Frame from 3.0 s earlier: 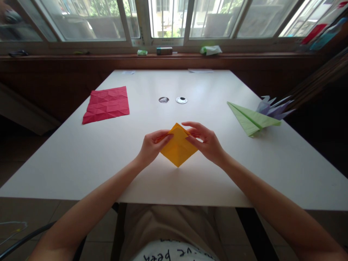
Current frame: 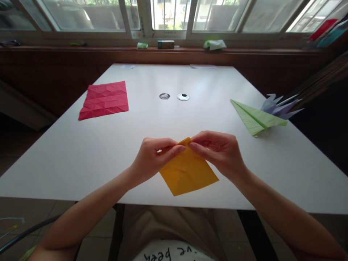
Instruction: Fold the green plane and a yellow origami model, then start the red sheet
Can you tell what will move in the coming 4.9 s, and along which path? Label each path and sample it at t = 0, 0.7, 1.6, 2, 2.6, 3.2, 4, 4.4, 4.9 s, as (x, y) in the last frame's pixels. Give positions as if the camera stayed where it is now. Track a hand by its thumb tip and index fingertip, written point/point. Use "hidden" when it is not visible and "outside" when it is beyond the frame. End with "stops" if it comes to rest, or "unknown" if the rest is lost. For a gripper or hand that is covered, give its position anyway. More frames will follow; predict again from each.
yellow origami paper: (188, 169) (182, 161) (177, 149) (174, 146) (171, 143) (172, 143) (177, 140) (188, 146) (190, 145)
left hand: (184, 147)/(181, 154) (179, 142)/(173, 149) (171, 133)/(170, 132) (162, 125)/(164, 123) (160, 123)/(163, 119) (161, 123)/(163, 121) (166, 127)/(168, 125) (175, 141)/(173, 143) (178, 149)/(182, 146)
right hand: (190, 146)/(190, 146) (186, 145)/(186, 144) (196, 132)/(196, 135) (208, 122)/(206, 142) (219, 130)/(226, 145) (222, 126)/(222, 141) (188, 137)/(180, 138) (195, 130)/(191, 134) (198, 125)/(200, 133)

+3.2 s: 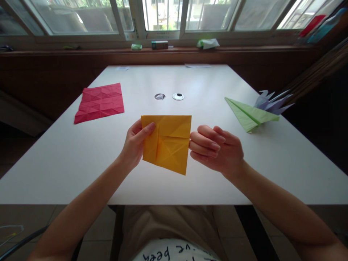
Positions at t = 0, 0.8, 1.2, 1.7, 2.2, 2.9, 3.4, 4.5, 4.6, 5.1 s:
yellow origami paper: (166, 143) (171, 140) (183, 145) (184, 144) (187, 143) (180, 133) (175, 126) (176, 134) (176, 134) (180, 134)
left hand: (155, 123)/(157, 121) (160, 127)/(162, 125) (169, 140)/(168, 143) (173, 148)/(177, 146) (173, 153)/(178, 150) (171, 146)/(172, 148) (170, 141)/(172, 141) (169, 145)/(174, 153) (169, 142)/(175, 147) (168, 146)/(174, 155)
right hand: (211, 124)/(214, 139) (181, 136)/(175, 137) (188, 129)/(185, 133) (191, 124)/(194, 132) (197, 118)/(195, 127) (193, 122)/(185, 126) (189, 125)/(185, 130) (188, 132)/(187, 140) (189, 133)/(189, 141) (208, 139)/(203, 149)

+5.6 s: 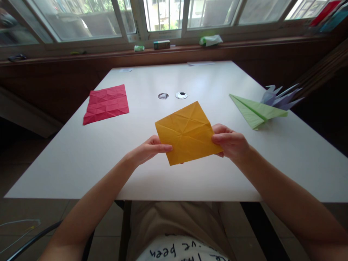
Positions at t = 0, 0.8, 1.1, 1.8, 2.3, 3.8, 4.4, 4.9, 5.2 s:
yellow origami paper: (186, 134) (177, 126) (178, 123) (182, 124) (178, 124) (184, 143) (183, 142) (179, 147) (181, 150)
left hand: (171, 148)/(179, 150) (157, 122)/(159, 135) (162, 124)/(159, 107) (170, 138)/(169, 119) (160, 123)/(163, 123) (174, 140)/(171, 118) (169, 132)/(172, 132) (167, 127)/(169, 135) (176, 139)/(175, 140)
right hand: (211, 138)/(218, 152) (200, 125)/(205, 135) (201, 120)/(199, 112) (207, 118)/(204, 116) (195, 128)/(193, 120) (194, 126)/(195, 122) (198, 125)/(200, 124) (193, 126)/(198, 129) (190, 128)/(194, 129)

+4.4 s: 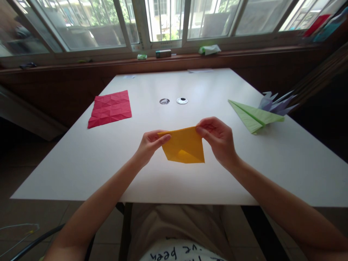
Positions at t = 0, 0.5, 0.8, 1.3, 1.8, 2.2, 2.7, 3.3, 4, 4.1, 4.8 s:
yellow origami paper: (183, 145) (180, 149) (182, 153) (175, 144) (177, 137) (170, 134) (180, 137) (188, 135) (176, 123) (176, 123) (180, 123)
left hand: (170, 136)/(173, 136) (168, 131)/(170, 138) (176, 142)/(176, 143) (170, 133)/(165, 118) (172, 143)/(181, 132) (166, 131)/(167, 134) (165, 129)/(169, 129) (178, 152)/(179, 134) (166, 129)/(167, 133) (165, 127)/(166, 132) (167, 129)/(169, 130)
right hand: (196, 129)/(199, 128) (193, 130)/(197, 133) (189, 132)/(193, 133) (193, 134)/(193, 133) (193, 131)/(191, 130) (192, 128)/(191, 124) (190, 131)/(188, 130) (196, 124)/(197, 121) (194, 125)/(194, 126) (190, 132)/(193, 126) (194, 124)/(197, 126)

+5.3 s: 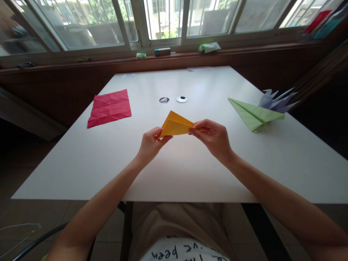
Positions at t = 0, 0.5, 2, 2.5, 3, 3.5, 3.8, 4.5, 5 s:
yellow origami paper: (175, 125) (176, 123) (171, 135) (179, 141) (181, 145) (184, 158) (182, 154) (180, 149) (179, 143)
left hand: (173, 136)/(169, 137) (173, 135)/(165, 137) (167, 129)/(168, 133) (173, 139)/(173, 140) (176, 141)/(176, 142) (183, 153)/(180, 156) (182, 148)/(179, 151) (179, 142)/(178, 147) (177, 139)/(175, 143)
right hand: (190, 132)/(194, 131) (192, 130)/(201, 129) (188, 135)/(190, 133) (194, 130)/(197, 130) (199, 128)/(198, 134) (193, 129)/(201, 141) (187, 134)/(194, 146) (181, 142)/(179, 152) (179, 147)/(177, 155)

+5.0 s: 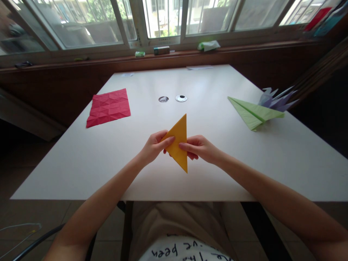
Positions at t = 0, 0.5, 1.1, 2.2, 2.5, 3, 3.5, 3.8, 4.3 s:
yellow origami paper: (178, 142) (172, 133) (164, 127) (176, 145) (180, 147) (183, 139) (182, 142) (180, 142) (180, 139)
left hand: (177, 138)/(175, 142) (170, 131)/(168, 136) (161, 125)/(158, 133) (171, 133)/(175, 140) (174, 137)/(176, 143) (186, 158)/(184, 125) (177, 148)/(184, 128) (171, 139)/(181, 130) (169, 141)/(180, 127)
right hand: (178, 146)/(176, 154) (177, 152)/(185, 161) (179, 140)/(190, 154) (183, 141)/(183, 153) (181, 146)/(178, 152) (184, 145)/(190, 153) (185, 142)/(183, 140) (191, 139)/(181, 131) (191, 134)/(182, 129)

